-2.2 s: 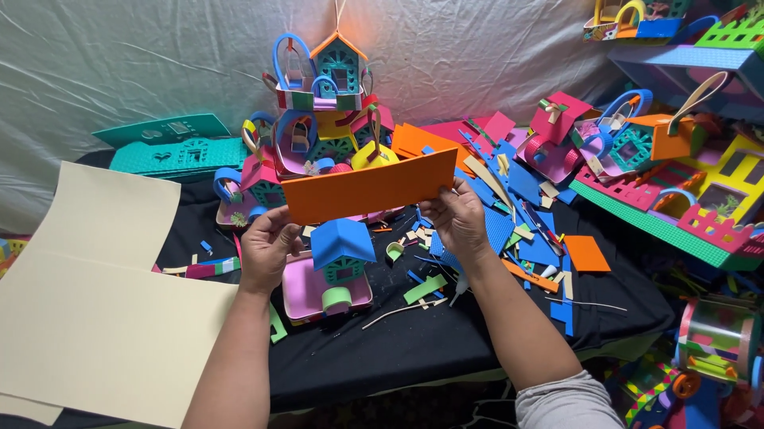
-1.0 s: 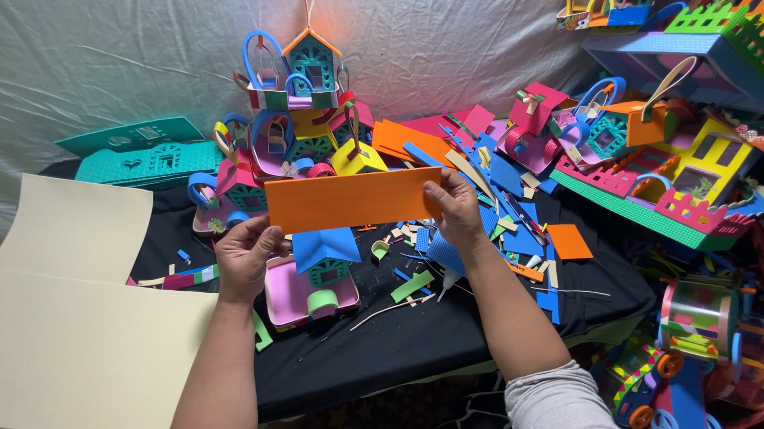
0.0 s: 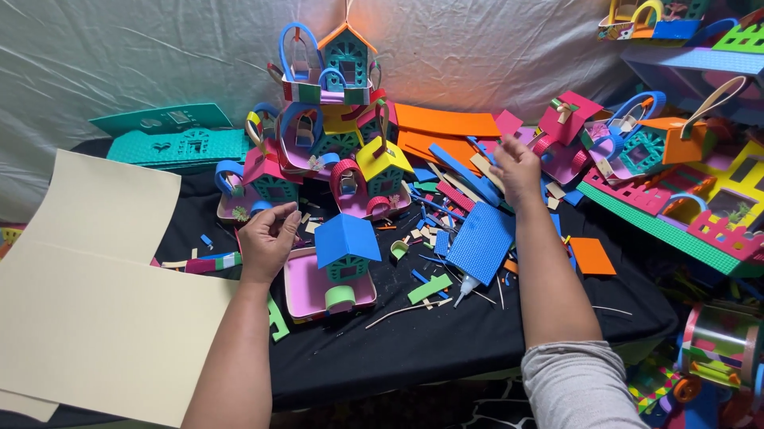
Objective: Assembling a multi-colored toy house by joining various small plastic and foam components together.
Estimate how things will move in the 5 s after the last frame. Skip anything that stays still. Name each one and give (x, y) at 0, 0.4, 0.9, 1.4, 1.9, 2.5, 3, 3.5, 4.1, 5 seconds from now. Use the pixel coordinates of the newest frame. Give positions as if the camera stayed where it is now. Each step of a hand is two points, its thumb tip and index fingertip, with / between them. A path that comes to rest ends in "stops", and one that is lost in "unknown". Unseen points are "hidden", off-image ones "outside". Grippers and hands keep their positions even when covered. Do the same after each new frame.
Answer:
textured blue foam sheet: (481, 242) (479, 252) (491, 236) (531, 116) (441, 148) stops
blue-roofed toy house on pink tray: (337, 268) (337, 268) (337, 268) (337, 268) (337, 268) (337, 268) (356, 256) (372, 261) (371, 262) (373, 277)
left hand: (297, 214)/(293, 206) (294, 215)/(290, 207) (292, 215)/(290, 209) (293, 215)/(289, 207) (293, 220)/(292, 223) (299, 232)/(298, 233) (323, 250)/(322, 248) (312, 238)/(319, 235) (317, 245)/(330, 241) (319, 235)/(333, 232)
right hand: (493, 147)/(506, 133) (469, 234)/(476, 188) (500, 200)/(504, 186) (547, 157)/(571, 144) (466, 200)/(464, 197) (459, 223)/(460, 214) (459, 222)/(460, 214) (453, 205)/(452, 199) (385, 265)/(383, 203) (396, 224)/(390, 205)

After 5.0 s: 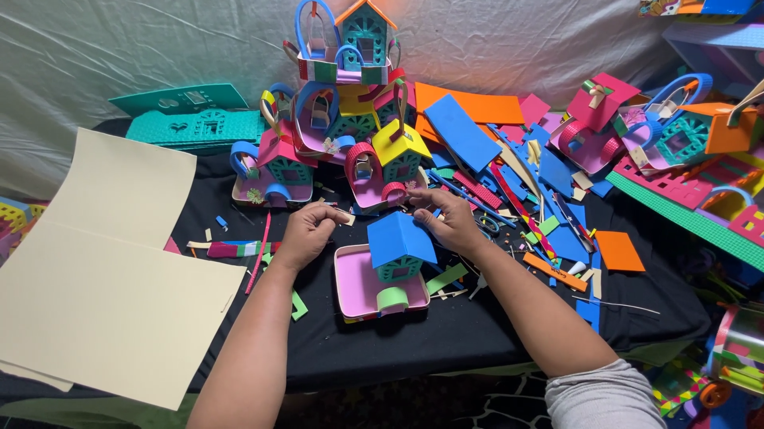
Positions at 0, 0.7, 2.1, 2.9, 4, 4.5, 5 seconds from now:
blue-roofed toy house on pink tray: (388, 266) (387, 268) (387, 268) (387, 268) (341, 252) stops
small beige tag with writing: (341, 216) (341, 222) (335, 211) (341, 216) (309, 230) stops
long red patterned strip: (516, 203) (516, 203) (516, 203) (516, 203) (516, 203) (516, 203) (542, 173)
left hand: (334, 221)/(348, 218) (333, 199)/(349, 201) (342, 220)/(363, 203) (337, 212)/(332, 240) (301, 230)/(303, 224) (295, 209)/(295, 213) (309, 225)/(306, 224)
right hand: (413, 211)/(408, 191) (418, 204)/(413, 188) (387, 192)/(385, 193) (504, 215)/(507, 210) (474, 253)/(488, 251) (545, 203)/(548, 203) (541, 188)/(549, 183)

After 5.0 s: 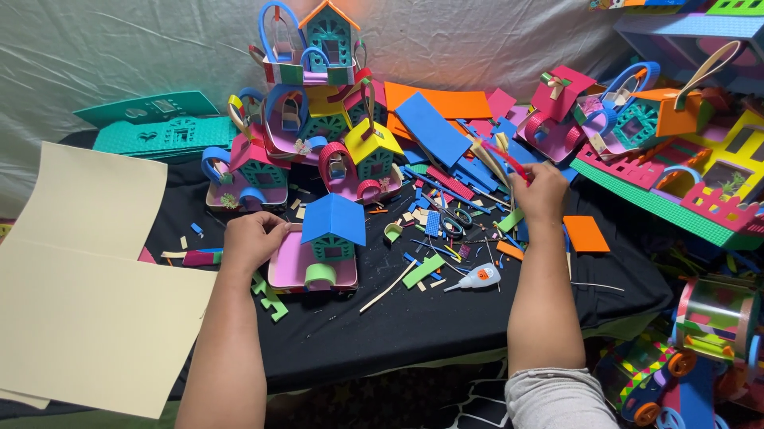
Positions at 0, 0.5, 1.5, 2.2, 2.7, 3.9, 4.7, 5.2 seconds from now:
flat light green foam strip: (424, 272) (424, 272) (424, 272) (424, 272) (420, 270) (413, 191) (411, 200) (409, 199)
short dark pink foam strip: (450, 182) (450, 182) (450, 182) (453, 165) (453, 174) stops
blue foam strip with writing: hidden hidden (504, 111) (508, 133) stops
long red patterned strip: (507, 161) (493, 149) hidden hidden hidden hidden hidden hidden
left hand: (288, 226)/(285, 225) (286, 227)/(286, 227) (286, 227)/(286, 226) (286, 228)/(285, 227) (272, 223)/(272, 223) (283, 218)/(281, 222) (251, 193)/(249, 204) (338, 249)/(335, 255)
right hand: (512, 177)/(519, 172) (487, 172)/(492, 157) (516, 159)/(521, 142) (466, 180)/(471, 175) (430, 268)/(423, 248) (427, 200)/(420, 187) (430, 193)/(425, 189) (404, 215)/(402, 217)

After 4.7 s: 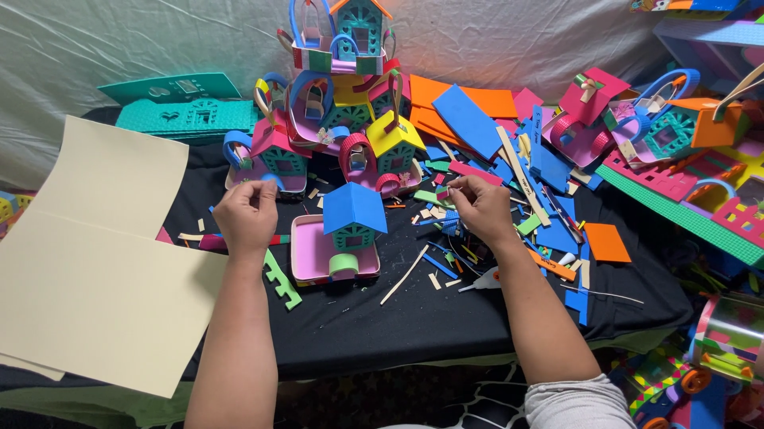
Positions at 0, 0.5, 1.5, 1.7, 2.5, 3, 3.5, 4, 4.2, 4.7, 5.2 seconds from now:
flat light green foam strip: (430, 198) (428, 197) (437, 193) (433, 211) (443, 238) (452, 245) (424, 283) stops
short dark pink foam strip: (475, 173) (475, 173) (475, 173) (475, 173) (475, 173) (470, 177) (442, 222) (443, 227) (443, 229) (442, 227) (437, 230)
left hand: (271, 181)/(268, 191) (358, 244)/(354, 249) (433, 234)/(430, 217) (425, 230)/(414, 207) (437, 236)/(438, 227) (442, 246)/(448, 237) (431, 231)/(435, 219) (435, 230)/(441, 231) (438, 233)/(444, 233) (435, 230)/(441, 236) (439, 232)/(437, 236)
right hand: (450, 192)/(446, 187) (423, 213)/(420, 214) (448, 212)/(441, 196) (443, 228)/(439, 216) (437, 256)/(441, 232) (471, 188)/(476, 179) (441, 238)/(440, 222) (441, 223)/(438, 206) (443, 222)/(431, 211) (442, 215)/(425, 206) (484, 186)/(483, 183)

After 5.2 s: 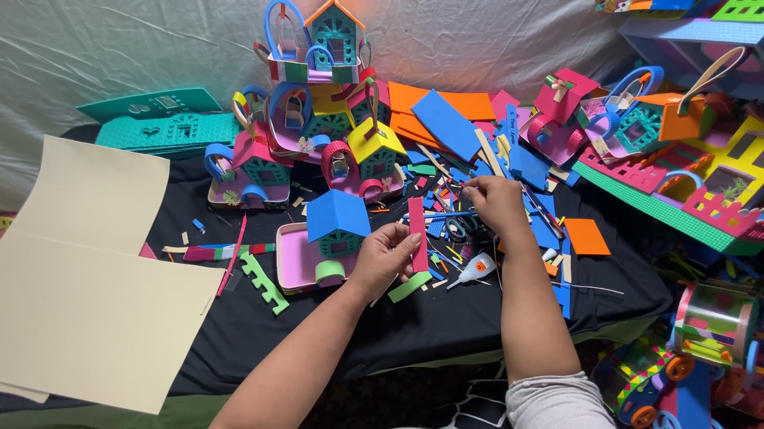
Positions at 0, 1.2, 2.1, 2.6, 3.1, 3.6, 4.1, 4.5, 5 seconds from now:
right hand: (465, 187)/(465, 185) (441, 186)/(437, 188) (487, 187)/(487, 173) (448, 230)/(449, 202) (451, 221)/(454, 216) (446, 237)/(448, 227) (444, 209)/(440, 203) (527, 188)/(528, 188) (492, 182)/(500, 168)

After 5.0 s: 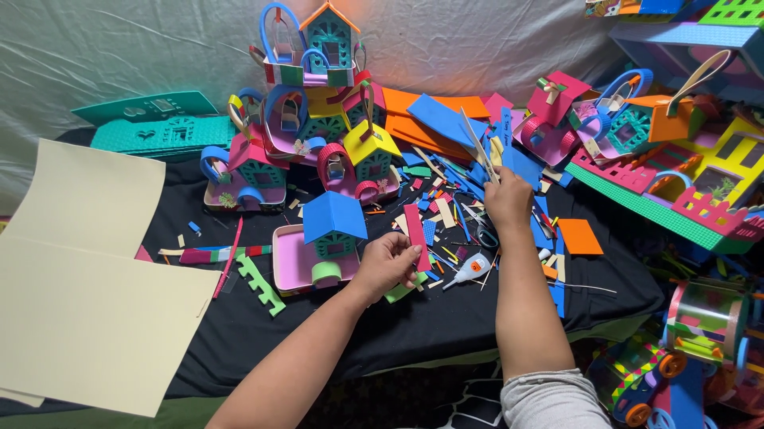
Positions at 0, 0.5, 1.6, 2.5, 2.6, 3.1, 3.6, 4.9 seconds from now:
short dark pink foam strip: (418, 237) (425, 244) (421, 247) (423, 235) (422, 229) (421, 232) (424, 235) (437, 178)
long red patterned strip: (477, 142) (461, 149) (450, 150) stops
long beige foam strip with writing: hidden hidden (505, 191) (494, 177) stops
left hand: (418, 248)/(416, 251) (422, 256)/(420, 243) (423, 256)/(408, 231) (424, 253)/(416, 238) (427, 259)/(419, 242) (417, 246)/(420, 238) (421, 248)/(425, 244) (429, 261)/(426, 253)
right hand: (487, 183)/(494, 169) (461, 189)/(461, 186) (512, 192)/(512, 179) (420, 223)/(415, 204) (421, 217)/(416, 200) (424, 214)/(418, 195) (428, 212)/(425, 197) (431, 190)/(438, 171)

